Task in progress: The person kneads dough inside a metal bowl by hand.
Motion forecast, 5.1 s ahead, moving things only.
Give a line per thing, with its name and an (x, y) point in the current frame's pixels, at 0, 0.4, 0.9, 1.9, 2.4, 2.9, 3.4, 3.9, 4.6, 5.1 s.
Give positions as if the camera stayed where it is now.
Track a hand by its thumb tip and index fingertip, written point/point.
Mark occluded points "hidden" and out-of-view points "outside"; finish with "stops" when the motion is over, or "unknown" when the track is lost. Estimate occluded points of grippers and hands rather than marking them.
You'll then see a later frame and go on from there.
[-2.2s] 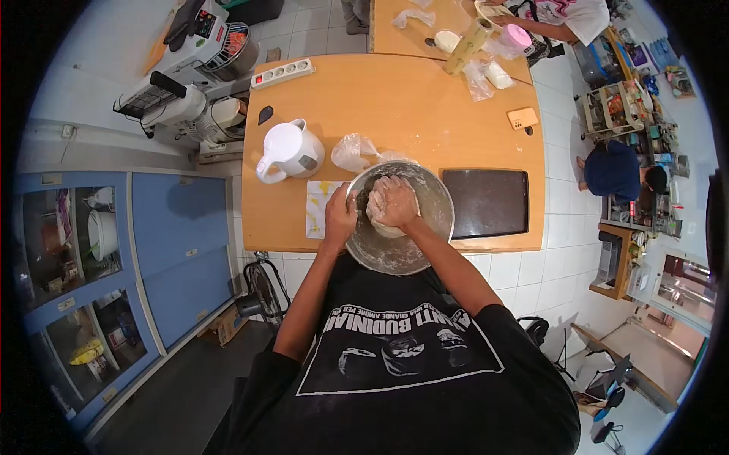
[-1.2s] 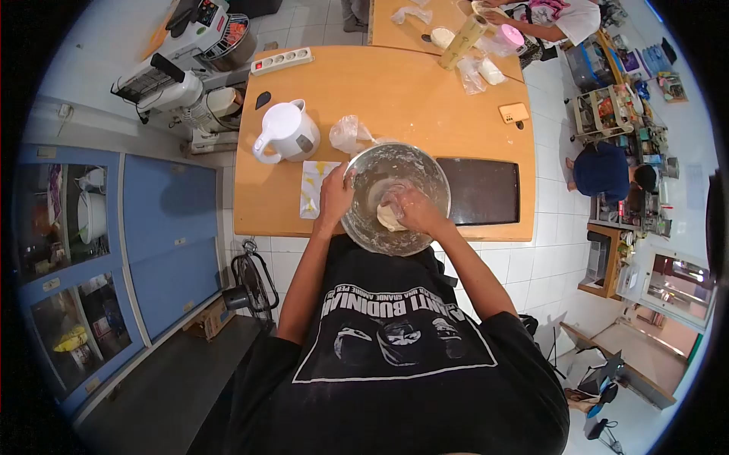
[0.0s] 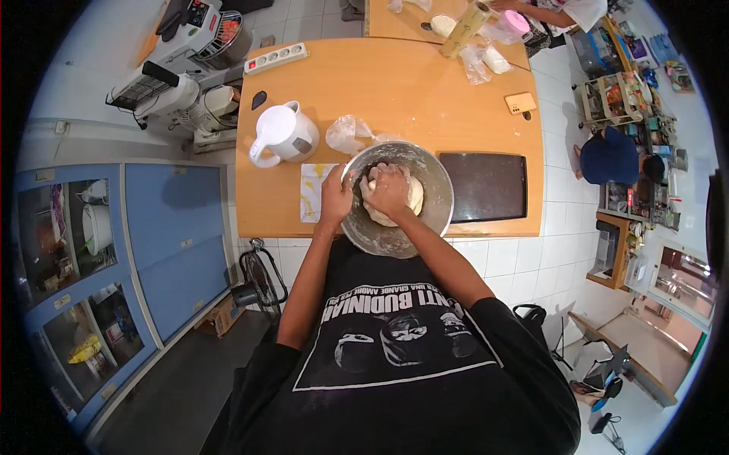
ball of pale dough: (394, 198) (388, 208) (390, 225) (389, 205) (389, 205) (391, 211) (392, 212) (394, 204) (392, 209) (402, 212)
right hand: (363, 180)/(373, 179) (376, 190)/(390, 182) (375, 243)/(378, 215) (365, 194)/(375, 181) (381, 210)/(376, 189) (380, 224)/(372, 200) (373, 218)/(369, 196) (361, 207)/(363, 189) (370, 201)/(372, 185) (382, 227)/(384, 204)

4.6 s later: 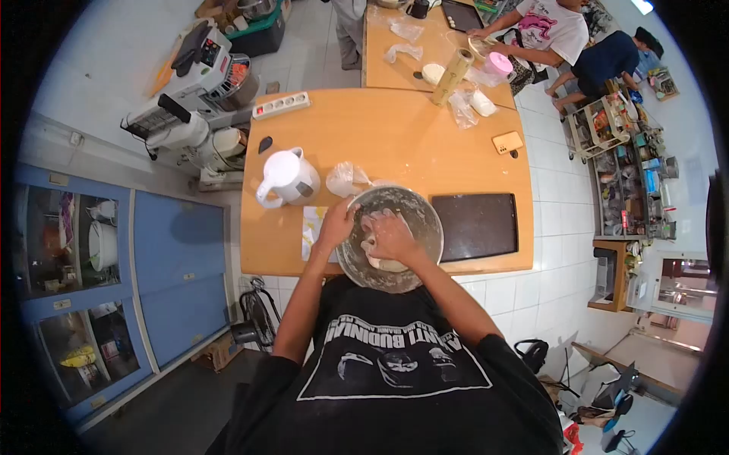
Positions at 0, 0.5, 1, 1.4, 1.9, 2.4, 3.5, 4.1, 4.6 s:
right hand: (366, 240)/(368, 225) (378, 265)/(380, 244) (368, 240)/(373, 230) (363, 232)/(371, 224) (377, 243)/(382, 227) (376, 253)/(373, 229) (396, 240)/(401, 215) (376, 271)/(369, 242) (368, 256)/(373, 242)

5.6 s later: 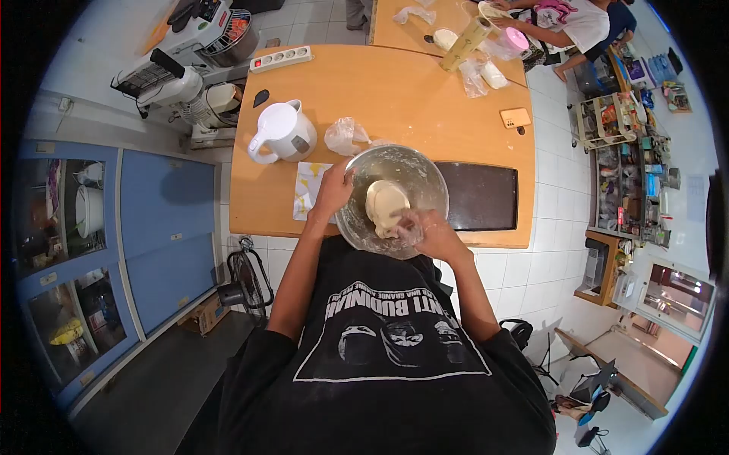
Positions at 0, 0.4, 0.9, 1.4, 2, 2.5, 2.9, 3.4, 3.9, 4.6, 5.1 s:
ball of pale dough: (387, 207) (383, 204) (388, 198) (388, 212) (389, 213) (386, 207) (387, 200) (391, 216) (392, 213) (394, 201) (367, 214)
right hand: (394, 235)/(397, 221) (364, 214)/(364, 190) (372, 182)/(383, 173) (385, 212)/(390, 195) (375, 225)/(383, 200) (365, 205)/(369, 191) (367, 178)/(373, 176) (375, 205)/(386, 198) (369, 226)/(375, 200) (407, 191)/(413, 190) (358, 236)/(367, 190)

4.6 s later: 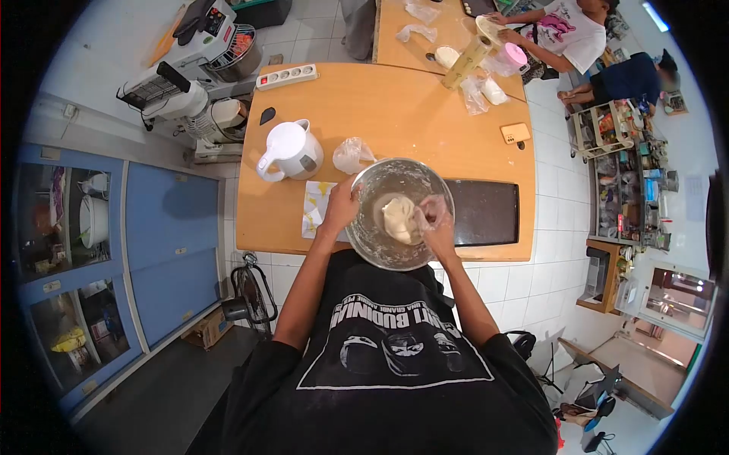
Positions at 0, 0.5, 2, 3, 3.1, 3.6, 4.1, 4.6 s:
ball of pale dough: (401, 220) (375, 232) (380, 232) (384, 223) (383, 222) (383, 229) (397, 228) (394, 228)
left hand: (360, 186)/(363, 173) (359, 190)/(361, 178) (352, 191)/(357, 179) (355, 190)/(357, 180) (355, 189)/(357, 179) (359, 183)/(357, 168) (414, 243)/(409, 205) (416, 228)/(409, 204)
right hand: (414, 210)/(420, 209) (366, 253)/(375, 209) (365, 231)/(370, 209) (377, 199)/(386, 199) (378, 198)/(388, 198) (394, 228)/(398, 206) (444, 208)/(445, 200) (432, 212)/(439, 201)

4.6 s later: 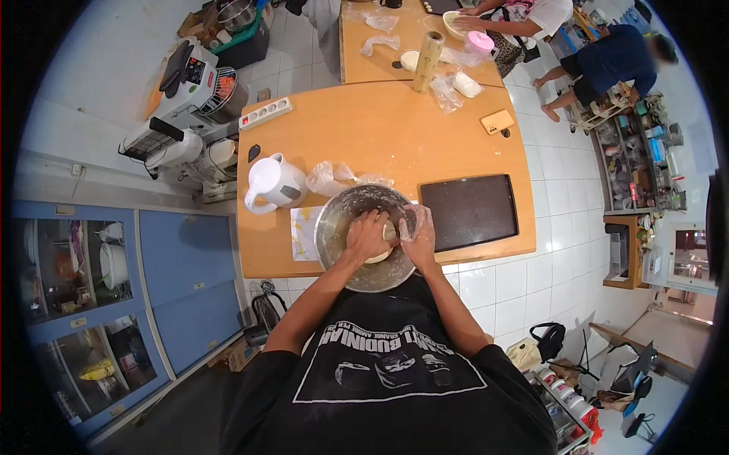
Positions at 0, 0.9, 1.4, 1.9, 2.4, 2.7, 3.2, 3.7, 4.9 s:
metal mixing bowl: (367, 238) (366, 236) (364, 235) (364, 231) (353, 233) stops
ball of pale dough: (375, 241) (371, 237) (371, 236) (368, 233) (354, 238) (357, 232) (350, 232) (355, 239) (346, 238)
left hand: (395, 237)/(385, 216) (390, 245)/(381, 223) (391, 236)/(376, 216) (381, 239)/(369, 217) (367, 253)/(363, 223) (375, 240)/(370, 219) (360, 227)/(352, 213) (370, 254)/(363, 228) (355, 250)/(345, 235)

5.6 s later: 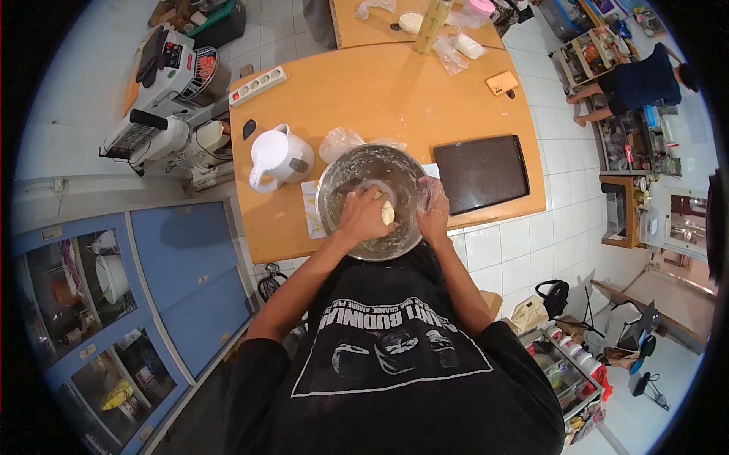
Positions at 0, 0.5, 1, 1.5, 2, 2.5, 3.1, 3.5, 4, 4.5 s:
ball of pale dough: (378, 213) (379, 203) (378, 205) (377, 211) (381, 209) (381, 203) (380, 209) (387, 203) (385, 191) (380, 195)
left hand: (393, 227)/(387, 200) (400, 203)/(387, 186) (397, 200)/(387, 191) (386, 225)/(375, 193) (398, 217)/(389, 190) (403, 203)/(392, 182) (393, 229)/(376, 191) (403, 216)/(392, 183) (406, 188)/(392, 167) (397, 204)/(380, 166)

